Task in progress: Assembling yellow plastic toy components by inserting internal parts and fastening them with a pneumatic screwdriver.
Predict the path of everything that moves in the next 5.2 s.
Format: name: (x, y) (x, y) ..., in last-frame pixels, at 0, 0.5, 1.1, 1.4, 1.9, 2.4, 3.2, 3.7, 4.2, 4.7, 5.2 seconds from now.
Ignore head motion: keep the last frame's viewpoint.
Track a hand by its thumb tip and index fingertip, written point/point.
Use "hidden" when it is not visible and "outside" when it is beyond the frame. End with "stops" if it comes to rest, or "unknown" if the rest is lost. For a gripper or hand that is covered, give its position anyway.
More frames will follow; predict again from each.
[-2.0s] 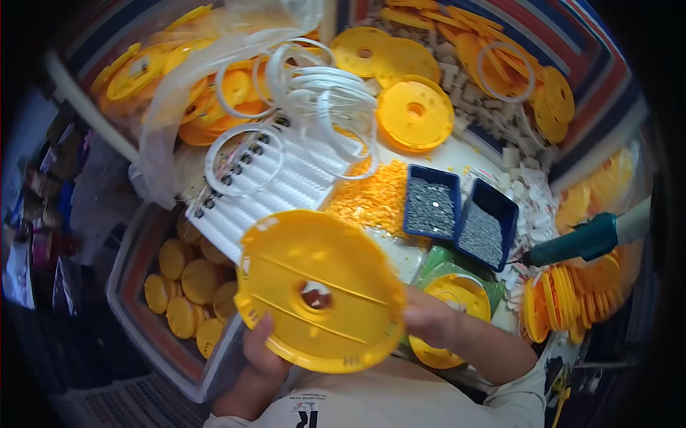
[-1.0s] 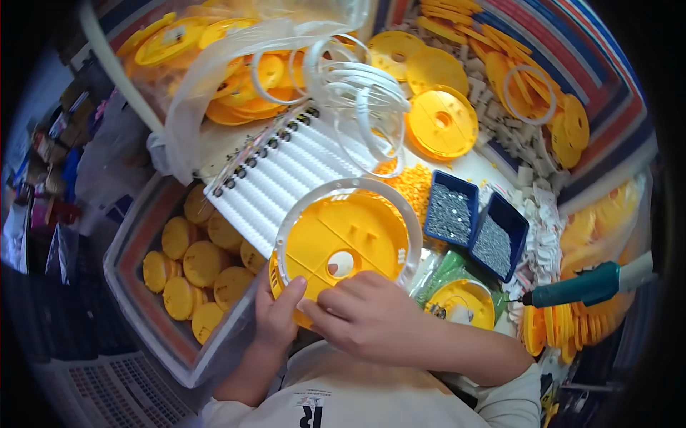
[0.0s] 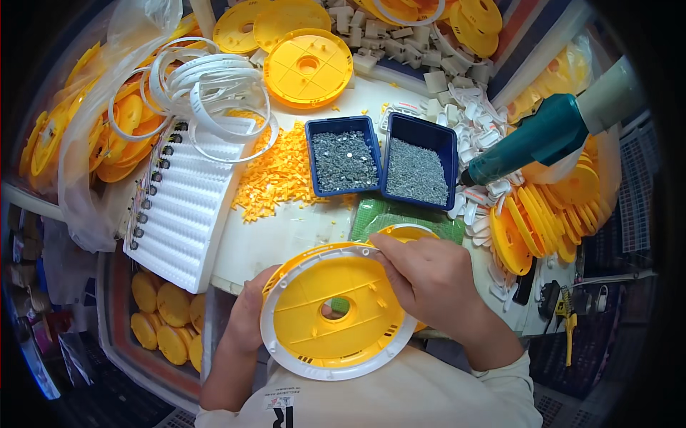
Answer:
yellow round toy cover with center hole: (337, 306) (365, 288) (339, 231) (348, 226) (475, 291) (414, 279) (408, 281) (406, 279) (418, 309) hidden hidden
white plastic ring: (339, 312) (311, 321) (299, 245) (339, 228) (449, 288) hidden hidden hidden hidden hidden hidden
yellow round toy base with battery compartment: (409, 244) (409, 244) (409, 244) (409, 244) (409, 244) (391, 279) (393, 279) (398, 279) (414, 287) (430, 262) (403, 263)
left hand: (243, 279)/(302, 266) (312, 280)/(315, 262) (256, 245)/(284, 231) (259, 232)/(290, 216) (345, 258)/(347, 242) (355, 273)/(360, 249) (369, 304)/(343, 265) (378, 285)/(362, 253) (393, 319)/(381, 270) (392, 304)/(417, 253) (360, 302)/(382, 287)
right hand: (386, 263)/(379, 244) (432, 258)/(427, 269) (370, 338)/(366, 275) (385, 317)/(380, 262) (479, 309)/(469, 293) (417, 300)/(427, 269) (418, 306)/(425, 278) (412, 301)/(412, 278) (468, 286)/(446, 260) (453, 308)/(464, 270) (439, 226)/(439, 216)

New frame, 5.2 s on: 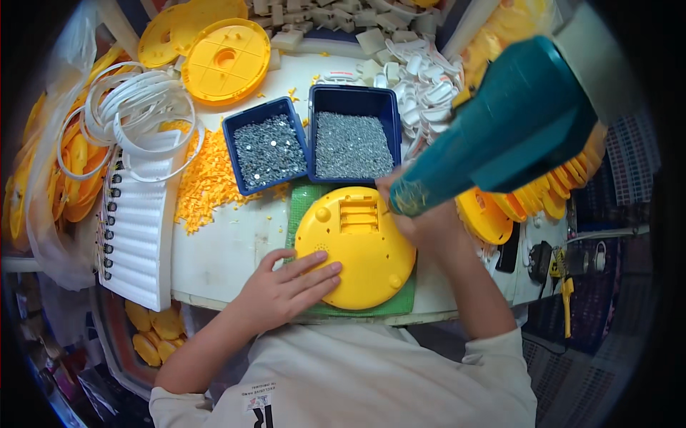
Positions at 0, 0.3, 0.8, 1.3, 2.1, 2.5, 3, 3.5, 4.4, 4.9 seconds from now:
left hand: (314, 296)/(332, 279) (329, 215)/(338, 186) (339, 152)/(338, 145) (324, 242)/(323, 232) (336, 174)/(335, 161) (339, 153)/(335, 147) (321, 194)/(320, 190) (313, 217)/(324, 202) (332, 152)/(330, 145) (296, 212)/(291, 207)
right hand: (389, 201)/(387, 191) (369, 157)/(372, 151) (399, 237)/(399, 229) (397, 235)/(395, 224) (378, 153)/(381, 149) (395, 182)/(396, 173) (395, 204)/(393, 196) (373, 154)/(372, 145) (380, 164)/(384, 151) (374, 150)/(375, 148)

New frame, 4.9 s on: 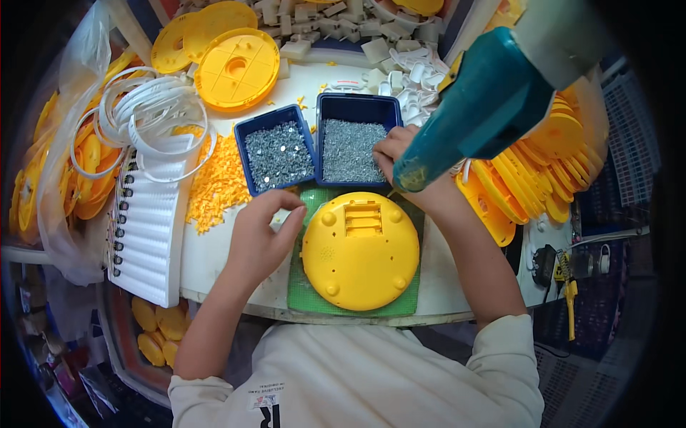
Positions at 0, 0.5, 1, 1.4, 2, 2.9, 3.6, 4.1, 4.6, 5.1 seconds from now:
teal pneumatic screwdriver: (477, 109) (477, 109) (477, 109) (477, 109) (477, 109) (477, 109) (477, 109) (468, 182) (463, 235) (476, 253)
left hand: (304, 212)/(298, 207) (302, 243)/(302, 239) (289, 235)/(298, 222) (326, 162)/(326, 153) (312, 228)/(316, 220) (330, 307)/(344, 280) outside (342, 226)/(327, 192) (350, 232)/(336, 193) (352, 232)/(338, 193)
right hand: (378, 153)/(379, 152) (433, 205)/(429, 196) (422, 251)/(421, 239) (422, 257)/(421, 239) (370, 151)/(369, 145) (392, 303)/(398, 296) (525, 157)/(419, 92) (497, 200)/(428, 157) (486, 242)/(412, 207) (497, 265)/(404, 209)

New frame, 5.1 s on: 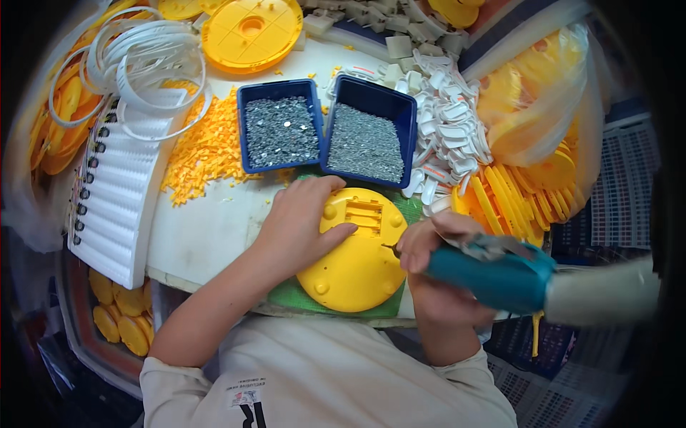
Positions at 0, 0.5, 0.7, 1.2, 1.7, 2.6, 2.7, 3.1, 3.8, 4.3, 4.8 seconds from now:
teal pneumatic screwdriver: (482, 272) (439, 301) (427, 296) (475, 265) (416, 229) (452, 169) (442, 171) (412, 170) (459, 191) (438, 189) (492, 264)
left hand: (345, 228)/(337, 185) (351, 227)/(342, 185) (352, 226)/(344, 184) (339, 237)/(324, 192) (328, 249)/(301, 200) (347, 221)/(333, 175) (350, 218)/(338, 173) (348, 220)/(336, 175) (397, 233)/(385, 190) (387, 232)/(389, 183) (398, 273)/(403, 244)
right hand: (509, 287)/(428, 220) (354, 292)/(346, 266) (346, 292)/(332, 274) (430, 301)/(369, 230) (374, 251)/(301, 196) (493, 184)/(388, 144) (481, 188)/(377, 148) (448, 178)/(353, 155) (495, 206)/(424, 159) (473, 207)/(412, 165) (516, 287)/(469, 225)

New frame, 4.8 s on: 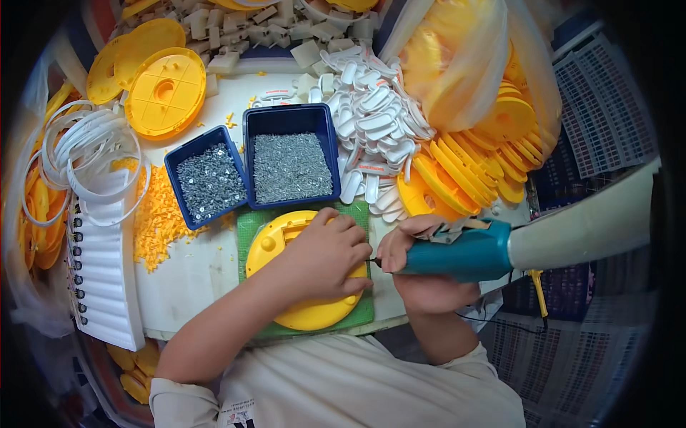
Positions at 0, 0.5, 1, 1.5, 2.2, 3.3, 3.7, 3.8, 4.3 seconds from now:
yellow round toy base with battery compartment: (304, 271) (304, 271) (304, 271) (304, 271) (304, 271) (304, 271) (303, 280) (300, 277) (253, 284)
teal pneumatic screwdriver: (450, 251) (426, 254) (421, 336) (421, 336) (365, 354) (362, 339) (416, 96) (426, 88) (426, 88)
left hand: (364, 281)/(362, 251) (364, 284)/(363, 255) (338, 309)/(341, 276) (341, 310)/(343, 276) (290, 323)/(300, 286) (296, 317)/(306, 286) (290, 325)/(271, 268) (285, 322)/(268, 265) (235, 311)/(226, 274)
right hand: (478, 273)/(405, 220) (455, 280)/(385, 232) (424, 342)/(367, 306) (396, 335)/(364, 319) (307, 358)/(287, 337) (330, 379)/(280, 315) (410, 155)/(377, 91) (394, 215)/(395, 147) (296, 300)/(292, 241)

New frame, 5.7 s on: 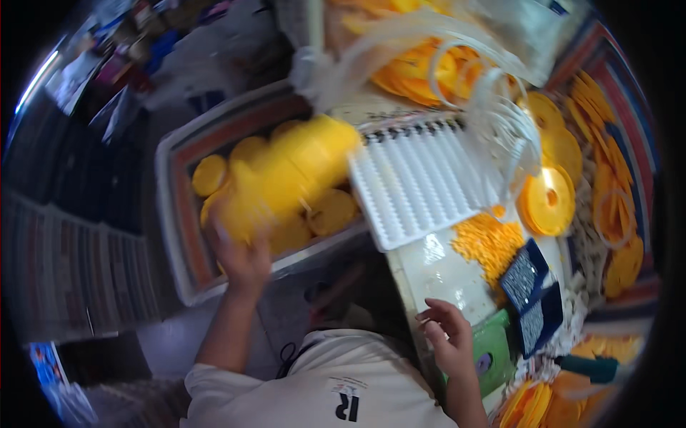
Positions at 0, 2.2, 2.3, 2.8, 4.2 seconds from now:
yellow round toy base shell: (560, 155) (560, 155) (560, 155) (542, 168) (484, 360)
left hand: (262, 223)/(241, 205) (539, 148)/(545, 142) (542, 150)/(547, 143) (520, 150)/(522, 142) (488, 333)/(493, 323)
right hand: (424, 323)/(422, 301) (450, 402)/(453, 402) (450, 401)/(452, 401) (433, 406)/(435, 407) (574, 338)/(578, 328)

